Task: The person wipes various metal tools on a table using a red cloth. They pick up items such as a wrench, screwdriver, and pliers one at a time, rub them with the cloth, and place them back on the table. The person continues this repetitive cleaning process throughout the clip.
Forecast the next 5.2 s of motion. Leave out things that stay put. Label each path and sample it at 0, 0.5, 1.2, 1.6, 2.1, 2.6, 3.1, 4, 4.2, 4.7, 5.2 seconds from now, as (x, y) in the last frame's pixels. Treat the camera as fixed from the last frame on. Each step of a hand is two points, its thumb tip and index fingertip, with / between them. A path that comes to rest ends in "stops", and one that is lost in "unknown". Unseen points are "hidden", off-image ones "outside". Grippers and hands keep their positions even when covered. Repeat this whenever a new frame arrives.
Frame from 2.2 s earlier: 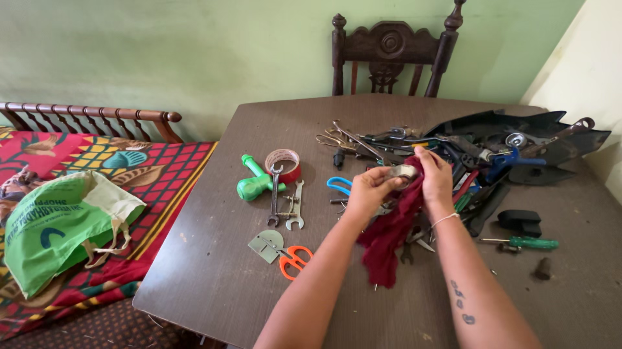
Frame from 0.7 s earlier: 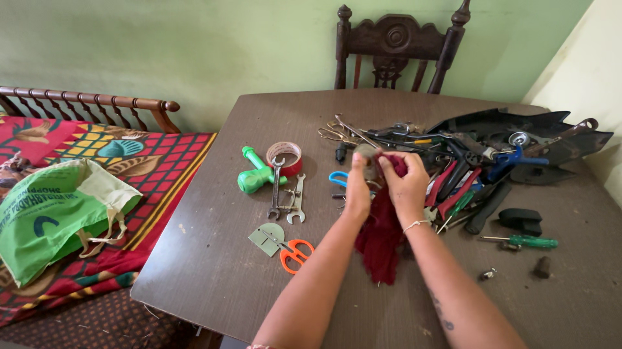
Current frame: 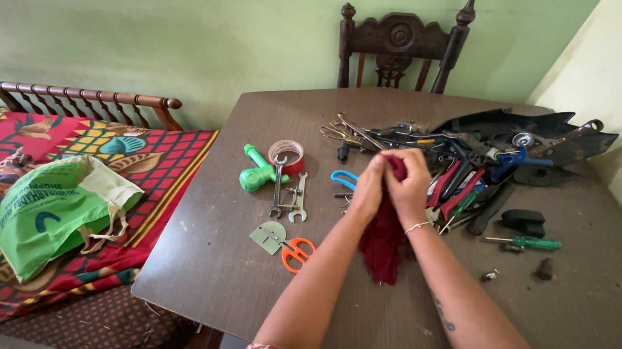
red cloth: (383, 233) (389, 228) (388, 230) (387, 231) (385, 234) (385, 238) (385, 235) (389, 225) (389, 235) (388, 240) (410, 228)
round metal disc: (372, 159) (374, 159) hidden hidden (304, 175) stops
long ring spanner: (361, 132) (361, 132) (361, 132) (361, 132) (361, 132) (370, 143) (369, 160) (371, 142) (394, 140) (420, 167) (438, 177)
left hand: (376, 158)/(390, 156) (380, 155)/(376, 156) (301, 163)/(295, 143) (303, 168)/(300, 153) (349, 169)/(354, 155) (363, 176)/(371, 166) (366, 168)/(361, 171) (380, 169)/(371, 162) (398, 172)/(389, 160) (415, 200)/(409, 190) (426, 199)/(421, 196)
right hand: (384, 160)/(387, 154) (411, 153)/(417, 151) (406, 157)/(411, 152) (411, 169)/(407, 163) (396, 179)/(400, 164) (387, 182)/(382, 168) (379, 173)/(377, 170) (422, 147)/(420, 146) (391, 156)/(396, 139) (419, 154)/(437, 141) (458, 146)/(453, 149)

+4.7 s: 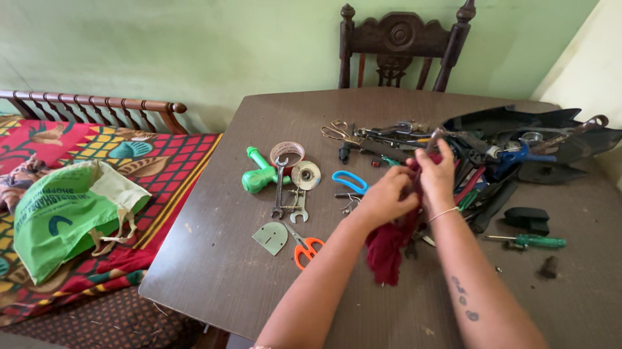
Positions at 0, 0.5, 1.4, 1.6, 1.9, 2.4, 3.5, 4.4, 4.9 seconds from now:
red cloth: (390, 239) (412, 227) (407, 227) (406, 232) (402, 233) (379, 224) (454, 180) (411, 205) (425, 207)
long ring spanner: (420, 165) (437, 174) (402, 148) (406, 148) (410, 150) (351, 156) (451, 176) (412, 153) (430, 172)
left hand: (414, 198)/(408, 188) (426, 197)/(421, 194) (399, 178)/(399, 180) (401, 182)/(401, 186) (400, 185)/(401, 178) (372, 178)/(365, 166) (434, 207)/(434, 194) (408, 176)/(411, 179) (418, 187)/(440, 189)
right hand: (419, 152)/(437, 139) (458, 144)/(454, 146) (399, 150)/(402, 135) (405, 150)/(404, 138) (405, 151)/(403, 142) (369, 177)/(361, 149) (503, 137)/(483, 143) (413, 145)/(420, 126) (468, 134)/(448, 123)

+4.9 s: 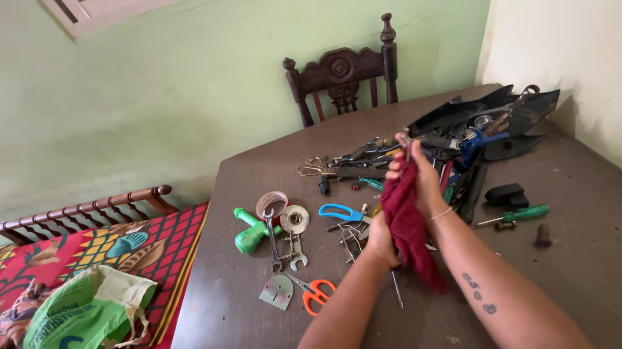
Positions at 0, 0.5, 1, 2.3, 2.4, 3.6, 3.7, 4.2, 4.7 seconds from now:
red cloth: (406, 218) (394, 217) (401, 229) (383, 235) (384, 235) (371, 214) (375, 212) (416, 197) (381, 194)
long ring spanner: (400, 184) (379, 179) (367, 181) (317, 190) (319, 188) (362, 191) (364, 192) (390, 189) (372, 182)
left hand: (394, 201)/(415, 197) (380, 197)/(390, 211) (342, 190)/(346, 180) (331, 190)/(326, 177) (335, 192)/(330, 178) (345, 206)/(347, 193) (345, 209)/(348, 193) (356, 210)/(356, 199) (365, 199)/(361, 191)
right hand: (419, 143)/(399, 137) (377, 165)/(372, 151) (366, 182)/(357, 189) (351, 193)/(348, 194) (355, 187)/(357, 192) (376, 173)/(374, 159) (385, 170)/(383, 154) (450, 139)/(431, 151) (391, 157)/(397, 149)

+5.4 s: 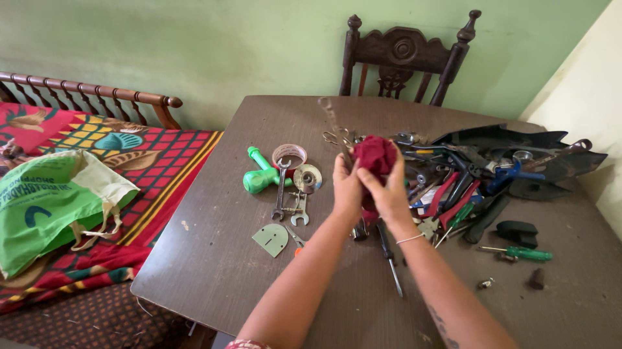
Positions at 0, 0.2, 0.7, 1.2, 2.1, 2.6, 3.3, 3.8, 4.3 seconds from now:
red cloth: (374, 163) (375, 164) (413, 166) (425, 155) (439, 179) (447, 189) (471, 178) (452, 188) (401, 173)
long ring spanner: (343, 147) (351, 150) (396, 161) (414, 167) (417, 181) (426, 189) (442, 205) (431, 196) (401, 166)
left hand: (360, 158)/(359, 152) (356, 157)/(363, 158) (389, 173)/(395, 165) (400, 185)/(405, 167) (398, 196)/(406, 178) (408, 201)/(412, 188) (429, 206)/(449, 211) (420, 209)/(428, 194) (385, 181)/(388, 167)
right hand: (365, 169)/(386, 144) (373, 168)/(391, 149) (417, 164)/(424, 153) (410, 160)/(453, 133) (447, 147)/(448, 156) (485, 148)/(470, 161) (526, 148)/(507, 152) (498, 143)/(483, 157) (422, 153)/(409, 140)

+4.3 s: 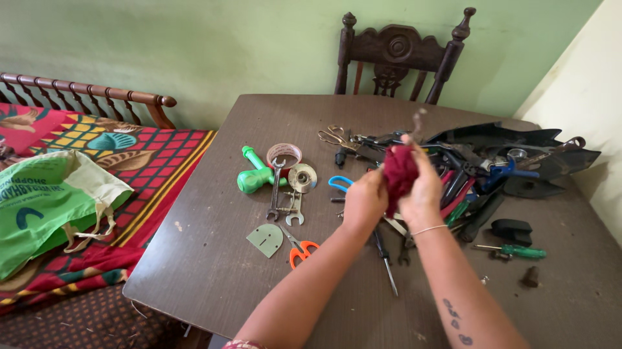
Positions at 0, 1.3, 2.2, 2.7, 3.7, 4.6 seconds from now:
red cloth: (398, 173) (390, 173) (440, 164) (467, 173) (414, 165) (393, 168)
long ring spanner: (398, 165) (371, 166) (424, 179) (432, 194) (412, 171) (400, 156)
left hand: (383, 180)/(385, 166) (383, 176)/(374, 167) (407, 203)/(418, 178) (423, 207)/(437, 192) (402, 192)/(406, 174) (365, 165)/(372, 164)
right hand: (420, 152)/(407, 139) (403, 159)/(402, 151) (437, 150)/(464, 134) (500, 146)/(481, 143) (410, 156)/(419, 149) (385, 161)/(395, 149)

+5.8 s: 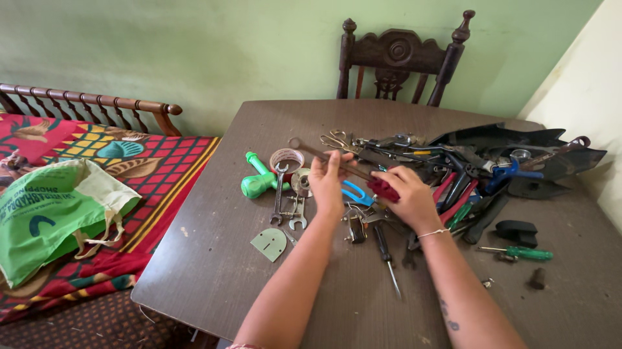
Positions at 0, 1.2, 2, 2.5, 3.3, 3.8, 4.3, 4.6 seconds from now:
red cloth: (383, 188) (420, 190) (381, 200) (402, 183) (414, 165) (442, 185) (426, 184) (415, 171)
long ring spanner: (340, 165) (369, 169) (356, 171) (394, 185) (402, 191) (425, 205) (411, 197) (403, 182)
left hand: (335, 154)/(337, 154) (376, 168)/(377, 162) (358, 162)/(363, 153) (395, 184)/(399, 173) (402, 196)/(406, 177) (427, 218)/(434, 198) (416, 195)/(430, 190) (402, 181)/(409, 187)
right hand: (380, 197)/(375, 173) (432, 160)/(428, 168) (387, 169)/(377, 173) (405, 160)/(408, 155) (402, 162)/(433, 134) (467, 153)/(450, 163) (453, 156)/(434, 159) (406, 164)/(423, 138)

